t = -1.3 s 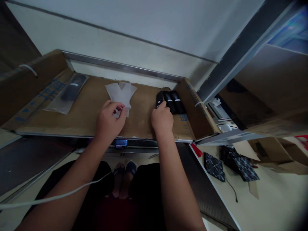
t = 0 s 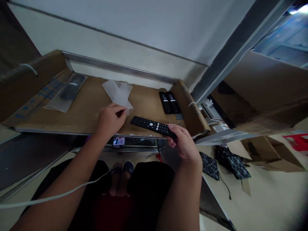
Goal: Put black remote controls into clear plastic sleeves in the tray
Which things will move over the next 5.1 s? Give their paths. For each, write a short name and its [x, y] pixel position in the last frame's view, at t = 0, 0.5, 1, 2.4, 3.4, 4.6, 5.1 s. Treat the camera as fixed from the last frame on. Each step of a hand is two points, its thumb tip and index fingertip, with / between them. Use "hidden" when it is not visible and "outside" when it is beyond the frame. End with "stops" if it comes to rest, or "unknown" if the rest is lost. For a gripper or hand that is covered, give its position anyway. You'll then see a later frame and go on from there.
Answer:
black remote control: [153, 126] [147, 122] [146, 119] [131, 102] [144, 109] [145, 105] [145, 105]
clear plastic sleeve: [117, 96] [119, 96] [117, 97] [128, 93] [144, 109] stops
left hand: [126, 111]/[128, 111] [126, 113]/[130, 110] [126, 112]/[130, 109] [132, 121]/[132, 112] [136, 125]/[139, 125] [113, 143]/[118, 142] unknown
right hand: [168, 125]/[166, 130] [163, 122]/[158, 123] [161, 119]/[157, 121] [139, 114]/[134, 114] [144, 124]/[146, 120] [148, 123]/[147, 121] [148, 123]/[147, 120]

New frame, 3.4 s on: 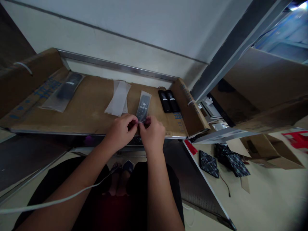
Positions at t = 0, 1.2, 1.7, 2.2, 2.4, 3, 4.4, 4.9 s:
black remote control: [143, 108] [144, 104] [144, 104] [146, 107] [151, 133] [76, 79] [75, 84] [75, 84]
clear plastic sleeve: [143, 108] [143, 107] [143, 107] [145, 111] [151, 144] [73, 89] stops
left hand: [135, 124]/[138, 125] [112, 143]/[117, 142] unknown
right hand: [142, 123]/[145, 120] [147, 123]/[146, 120] [147, 123]/[146, 120] [148, 126]/[146, 124] [161, 161]/[154, 157] [159, 126]/[158, 125] [157, 116]/[157, 118] [161, 102]/[165, 98]

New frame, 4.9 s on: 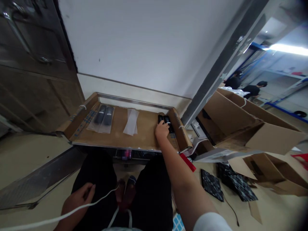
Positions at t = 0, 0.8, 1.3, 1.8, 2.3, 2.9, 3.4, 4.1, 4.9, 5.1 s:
black remote control: [161, 121] [155, 121] [160, 121] [146, 145] [144, 147] [144, 142] [140, 139] [132, 133] [123, 132] [125, 134]
clear plastic sleeve: [131, 122] [131, 122] [131, 122] [134, 121] [135, 121] [136, 121] [126, 119] [126, 120] [100, 120] [100, 121]
left hand: [94, 188]/[94, 192] [125, 134]/[126, 127] [127, 131]/[127, 132] [133, 133]/[135, 133] [134, 134]/[134, 135] [133, 132]/[136, 132] [132, 130]/[134, 130] [132, 139]/[133, 138] [127, 124]/[126, 125] [129, 127]/[128, 128]
right hand: [160, 126]/[163, 122] [155, 127]/[157, 125] [157, 126]/[157, 130] [147, 151]/[149, 155] [145, 153]/[147, 157] [144, 145]/[146, 149] [138, 142]/[139, 140] [136, 132]/[134, 132] [136, 133]/[139, 137] [137, 134]/[138, 137]

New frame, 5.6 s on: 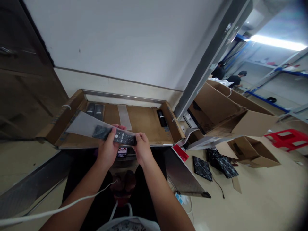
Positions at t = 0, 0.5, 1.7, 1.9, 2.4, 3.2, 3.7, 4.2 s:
black remote control: [116, 135] [111, 136] [110, 134] [109, 133] [122, 134] [106, 113] stops
black remote control: [162, 118] [162, 118] [162, 118] [162, 118] [162, 118] [162, 118] [160, 115] [153, 119]
clear plastic sleeve: [97, 129] [97, 130] [114, 136] [114, 136] [124, 140] [106, 117] stops
left hand: [116, 128]/[117, 127] [109, 127]/[111, 127] [110, 130]/[113, 128] [110, 128]/[112, 126] [119, 129]/[125, 125] [114, 112]/[108, 107] [119, 127]/[120, 124] [129, 131]/[129, 129]
right hand: [136, 133]/[136, 137] [129, 137]/[131, 141] [135, 143]/[135, 146] [137, 143]/[137, 146] [129, 143]/[126, 146] [156, 127]/[159, 121] [160, 120]/[162, 115] [155, 126]/[156, 123]

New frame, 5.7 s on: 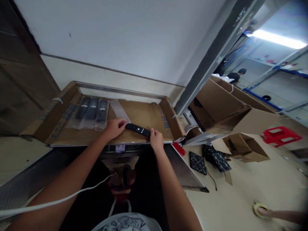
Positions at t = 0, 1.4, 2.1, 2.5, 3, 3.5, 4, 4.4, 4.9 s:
black remote control: [139, 130] [130, 130] [130, 130] [127, 123] [124, 117] [123, 113] [122, 111] stops
right hand: [152, 128]/[148, 134] [132, 131]/[131, 131] [132, 132]/[131, 131] [128, 126]/[131, 121] [123, 130]/[126, 123] [126, 123]/[128, 124] [127, 121]/[127, 122] [126, 123]/[126, 124] [128, 122]/[126, 122]

